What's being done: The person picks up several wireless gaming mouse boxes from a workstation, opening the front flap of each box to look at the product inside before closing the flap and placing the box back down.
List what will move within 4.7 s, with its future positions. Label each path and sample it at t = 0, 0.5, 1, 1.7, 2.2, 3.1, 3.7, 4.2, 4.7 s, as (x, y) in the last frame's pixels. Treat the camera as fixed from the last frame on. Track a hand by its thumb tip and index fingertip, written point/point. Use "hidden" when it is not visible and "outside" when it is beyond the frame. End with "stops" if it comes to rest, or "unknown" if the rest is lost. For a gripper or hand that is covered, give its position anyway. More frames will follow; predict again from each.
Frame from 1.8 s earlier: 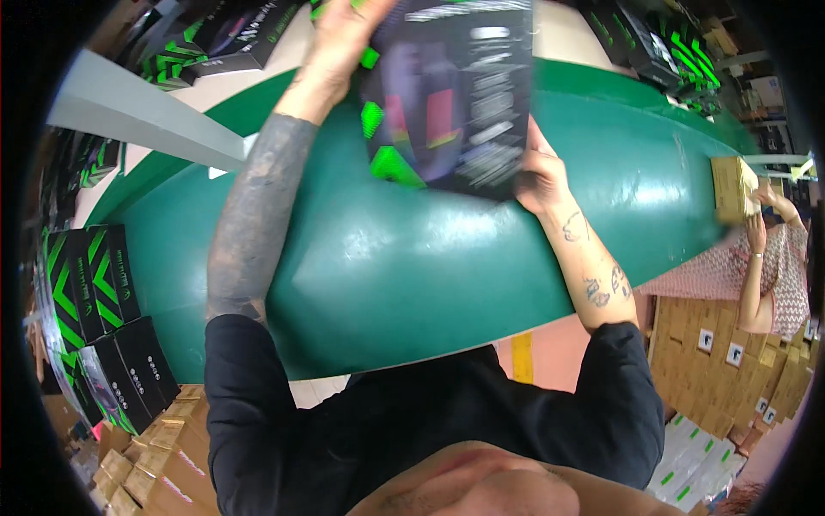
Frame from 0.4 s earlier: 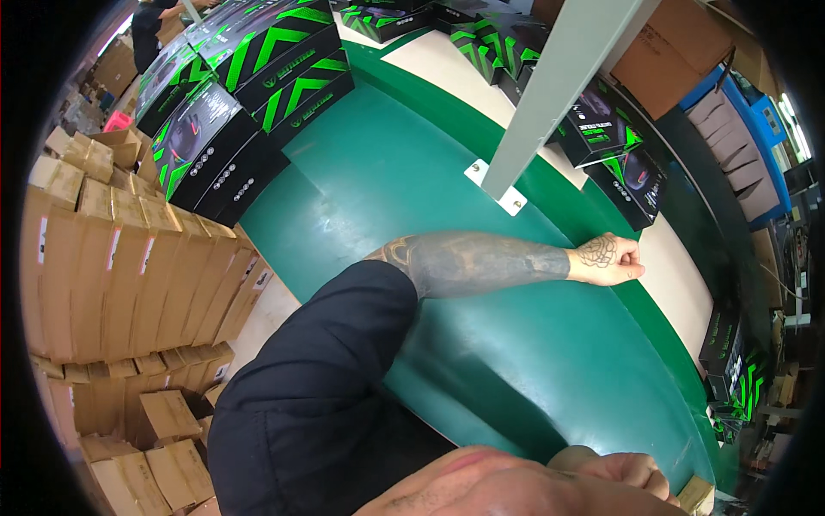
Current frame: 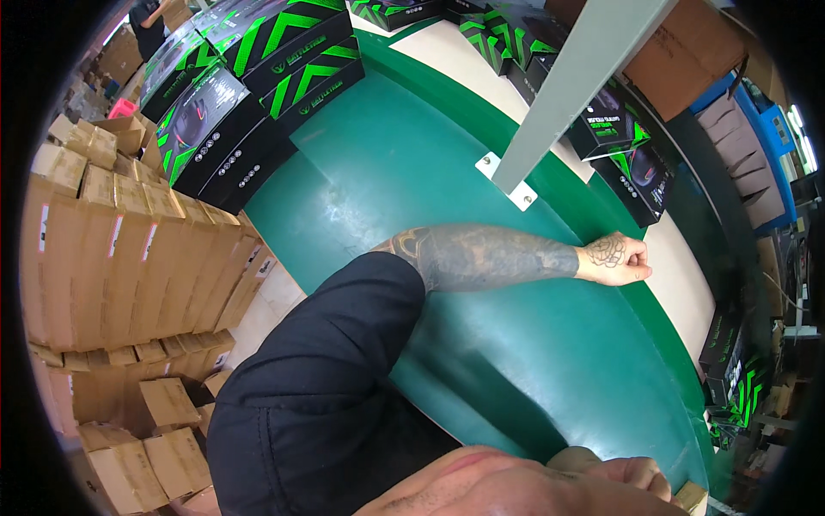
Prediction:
right hand: outside outside outside outside outside outside outside outside (647, 409)/(645, 412)

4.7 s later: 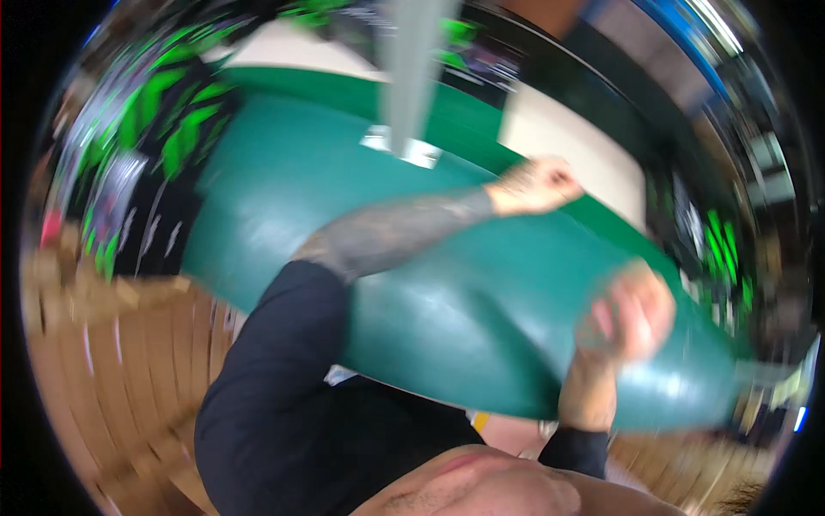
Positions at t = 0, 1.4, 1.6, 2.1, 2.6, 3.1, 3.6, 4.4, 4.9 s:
black and green gaming mouse box: (670, 219) (670, 219) (670, 219) (670, 219) (626, 143) (566, 261) (570, 282) (550, 289) (182, 219)
left hand: (577, 192)/(570, 189) (606, 275)/(617, 267) (597, 247)/(602, 243) (649, 193)/(632, 196) (577, 184)/(582, 149) (573, 172)/(574, 167) (577, 200)/(580, 189) (573, 206)/(570, 221) (60, 305)/(67, 250)
right hand: (617, 296)/(618, 300) (595, 284)/(612, 272) (592, 271)/(600, 266) (590, 242)/(568, 252) (627, 252)/(607, 228) (605, 259)/(621, 235) (653, 295)/(639, 275) (593, 268)/(613, 244) (596, 272)/(599, 263)

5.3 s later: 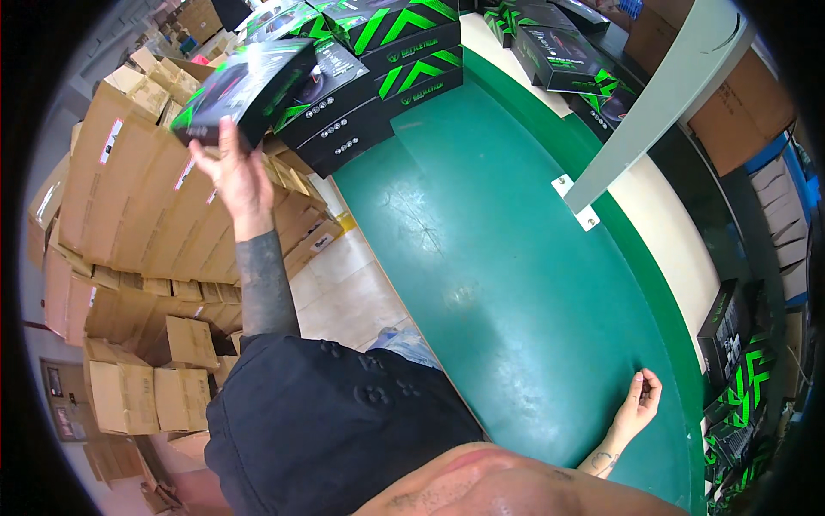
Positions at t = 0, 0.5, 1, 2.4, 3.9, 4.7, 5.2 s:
black and green gaming mouse box: (245, 90) (300, 68) (322, 48) stops
black and green gaming mouse box: (737, 403) (737, 403) (737, 403) (635, 367) (567, 322) (485, 120) (484, 123)
black and green gaming mouse box: (730, 400) (730, 400) (730, 400) (730, 400) (730, 400) (621, 361) (615, 362)
left hand: (227, 121)/(199, 129) (323, 99)/(282, 73) (332, 77)/(298, 71) (698, 347)/(708, 307) (494, 355)/(546, 349) (469, 162)/(484, 125) (461, 170)/(464, 138)
right hand: (640, 376)/(643, 371) (635, 386)/(638, 384) (719, 373)/(748, 374) (717, 380)/(723, 351) (601, 377)/(623, 337) (644, 400)/(664, 385) (659, 381)/(680, 371)

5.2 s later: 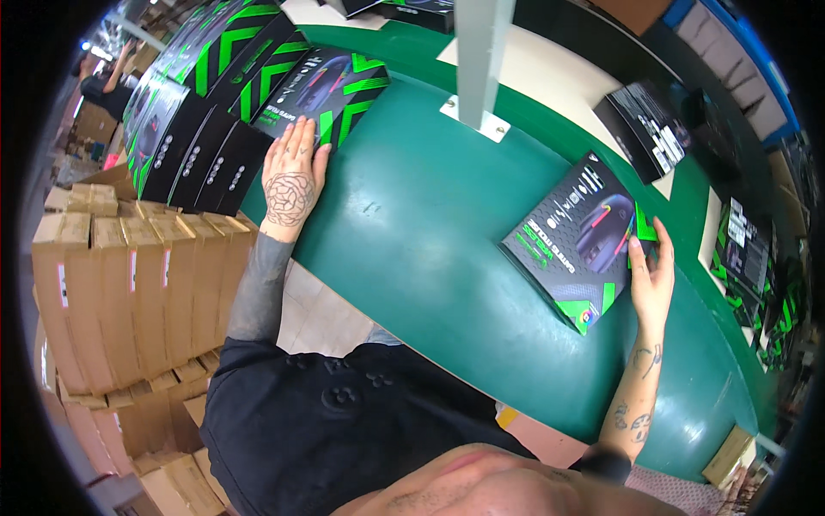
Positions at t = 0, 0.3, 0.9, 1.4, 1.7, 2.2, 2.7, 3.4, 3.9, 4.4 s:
black and green gaming mouse box: (580, 241) (559, 229) (572, 247) (565, 246) (577, 60) (545, 21) stops
black and green gaming mouse box: (642, 129) (642, 129) (642, 129) (642, 129) (642, 129) (674, 113) (631, 209) (618, 245) (620, 248) (581, 318)
left hand: (326, 143)/(312, 116) (395, 163)/(386, 127) (549, 222)/(563, 167) (554, 182)/(544, 166) (577, 102)/(573, 94) (624, 108)/(627, 51) (638, 135)/(642, 100) (612, 162)/(611, 148) (612, 160)/(615, 156) (547, 208)/(560, 231)
right hand: (633, 240)/(654, 220) (613, 195)/(625, 193) (691, 253)/(667, 261) (644, 219)/(656, 204) (662, 214)/(662, 207) (669, 164)/(701, 157) (664, 218)/(693, 210) (716, 298)/(710, 250) (718, 311)/(712, 256) (692, 266)/(684, 232)

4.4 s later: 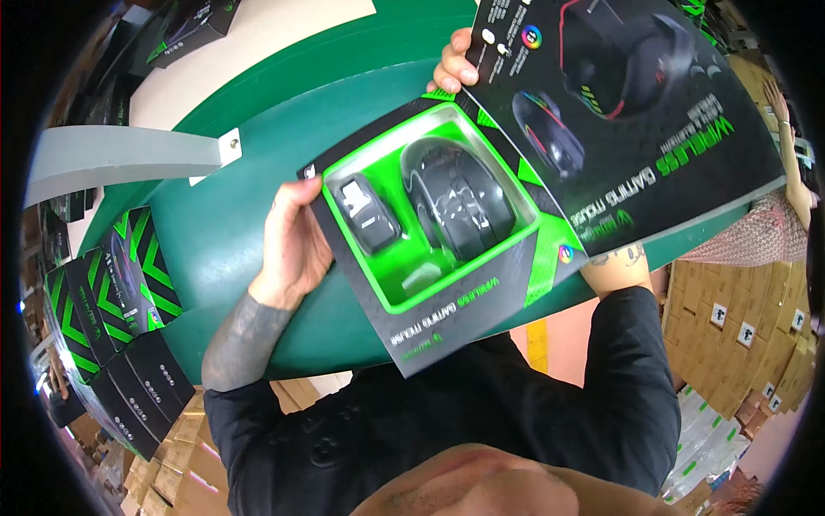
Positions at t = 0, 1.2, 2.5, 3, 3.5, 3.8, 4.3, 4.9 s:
black and green gaming mouse box: (438, 226) (418, 233) (119, 284) stops
black and green gaming mouse box: hidden hidden hidden outside outside outside (383, 99) (461, 151)
left hand: (301, 178)/(348, 167) (294, 198)/(332, 165) (145, 274)/(106, 257) (162, 303)/(112, 283) (147, 320)/(111, 319) (199, 349)/(175, 344) (288, 14)/(259, 6) (251, 240)/(296, 149)
right hand: (519, 48)/(470, 25) (426, 133)/(405, 73) (428, 146)/(416, 118) outside outside unknown

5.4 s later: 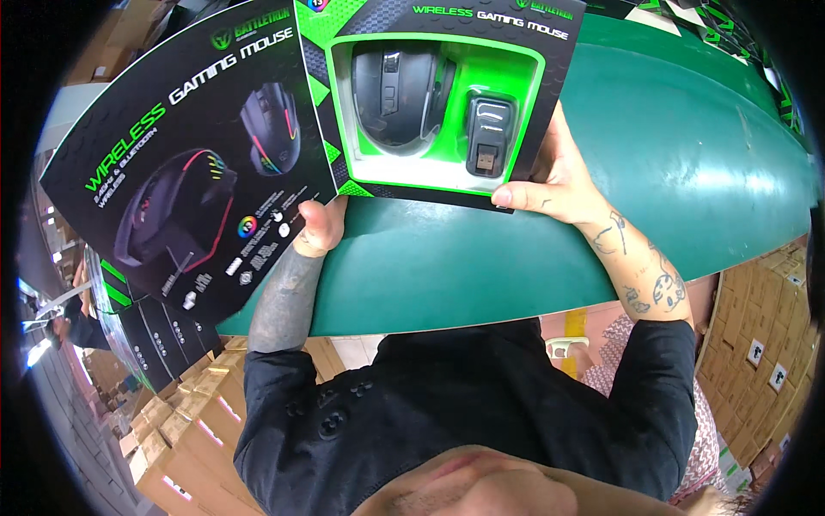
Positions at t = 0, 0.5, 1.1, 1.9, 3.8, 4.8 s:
black and green gaming mouse box: (441, 101) (414, 109) (143, 237) (123, 249) stops
black and green gaming mouse box: outside outside outside outside (431, 68) (236, 11)
left hand: (292, 198)/(321, 137) (338, 186)/(322, 103) (108, 272)/(83, 264) (249, 172)/(211, 134) (202, 19)/(209, 60) (477, 20)/outside
right hand: (494, 191)/(537, 61) (491, 214)/(496, 80) (492, 217)/(469, 173) outside (536, 67)/(519, 6) outside

